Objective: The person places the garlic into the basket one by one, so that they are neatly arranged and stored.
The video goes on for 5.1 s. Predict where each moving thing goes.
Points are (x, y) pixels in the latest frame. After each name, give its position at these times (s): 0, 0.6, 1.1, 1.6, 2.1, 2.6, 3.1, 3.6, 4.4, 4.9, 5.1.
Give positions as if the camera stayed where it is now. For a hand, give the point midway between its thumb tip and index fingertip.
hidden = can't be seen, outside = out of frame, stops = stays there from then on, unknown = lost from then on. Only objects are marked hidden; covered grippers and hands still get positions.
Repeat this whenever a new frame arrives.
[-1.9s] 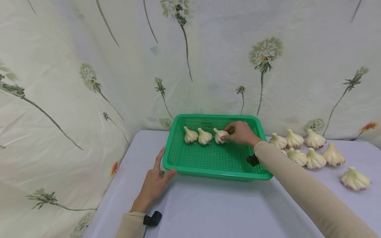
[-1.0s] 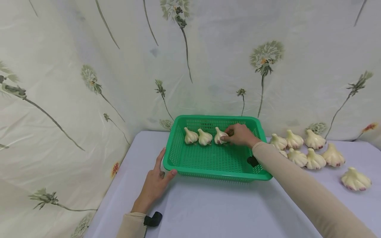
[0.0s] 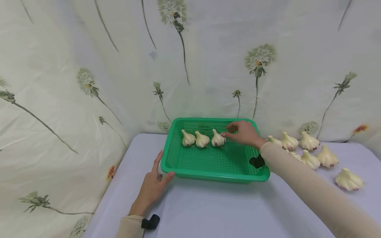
white garlic bulb: (349, 180) (349, 180) (349, 180) (349, 179) (344, 177) (344, 182) (344, 183) (344, 183) (343, 178) (325, 162) (315, 157)
right hand: (230, 132) (266, 132) (328, 150) (351, 174) (351, 177) (348, 181) (347, 181) (347, 182) (346, 177) (328, 164) (319, 161)

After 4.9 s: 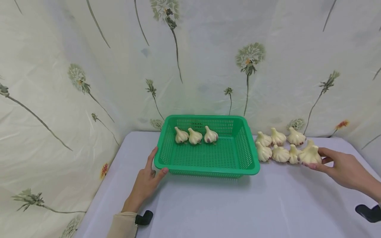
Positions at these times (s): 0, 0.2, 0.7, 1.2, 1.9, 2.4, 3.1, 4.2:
white garlic bulb: (310, 156) (301, 152) (283, 136) (264, 127) (237, 126) (231, 124) (226, 128) (226, 135)
right hand: (313, 158) (304, 155) (287, 141) (268, 129) (242, 130) (237, 130) (234, 132) (232, 136)

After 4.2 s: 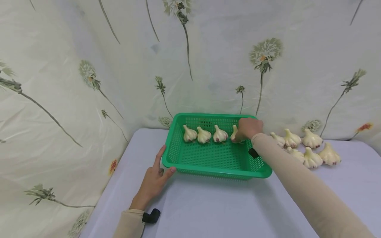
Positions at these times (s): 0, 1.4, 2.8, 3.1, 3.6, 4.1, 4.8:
right hand: (242, 137) (241, 138) (283, 137) (295, 148) (292, 153) (285, 155) (280, 155)

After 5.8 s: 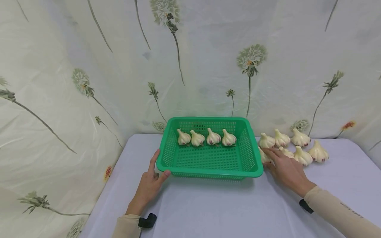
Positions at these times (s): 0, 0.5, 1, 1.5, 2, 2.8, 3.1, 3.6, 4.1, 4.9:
white garlic bulb: (264, 157) (267, 159) (267, 154) (266, 140) (252, 130) (225, 130) (215, 131) (201, 132) (191, 137) (183, 146)
right hand: (267, 156) (268, 158) (273, 154) (273, 140) (259, 131) (233, 130) (222, 130) (210, 131) (199, 135) (191, 144)

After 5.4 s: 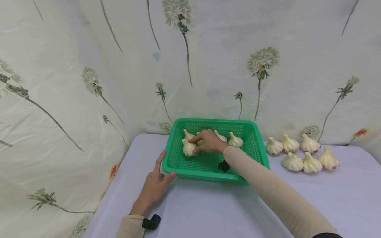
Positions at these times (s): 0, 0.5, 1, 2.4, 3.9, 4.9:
right hand: (198, 146) (198, 148) (197, 148) (222, 139) (297, 160) (297, 164)

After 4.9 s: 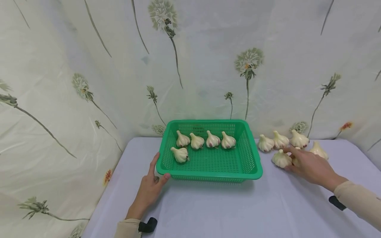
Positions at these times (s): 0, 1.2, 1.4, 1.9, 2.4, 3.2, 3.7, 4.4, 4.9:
white garlic bulb: (282, 159) (281, 160) (281, 160) (278, 149) (270, 138) (243, 135) (225, 138) (202, 143) (200, 148)
right hand: (288, 159) (286, 158) (286, 158) (284, 150) (277, 138) (252, 133) (233, 136) (212, 140) (208, 145)

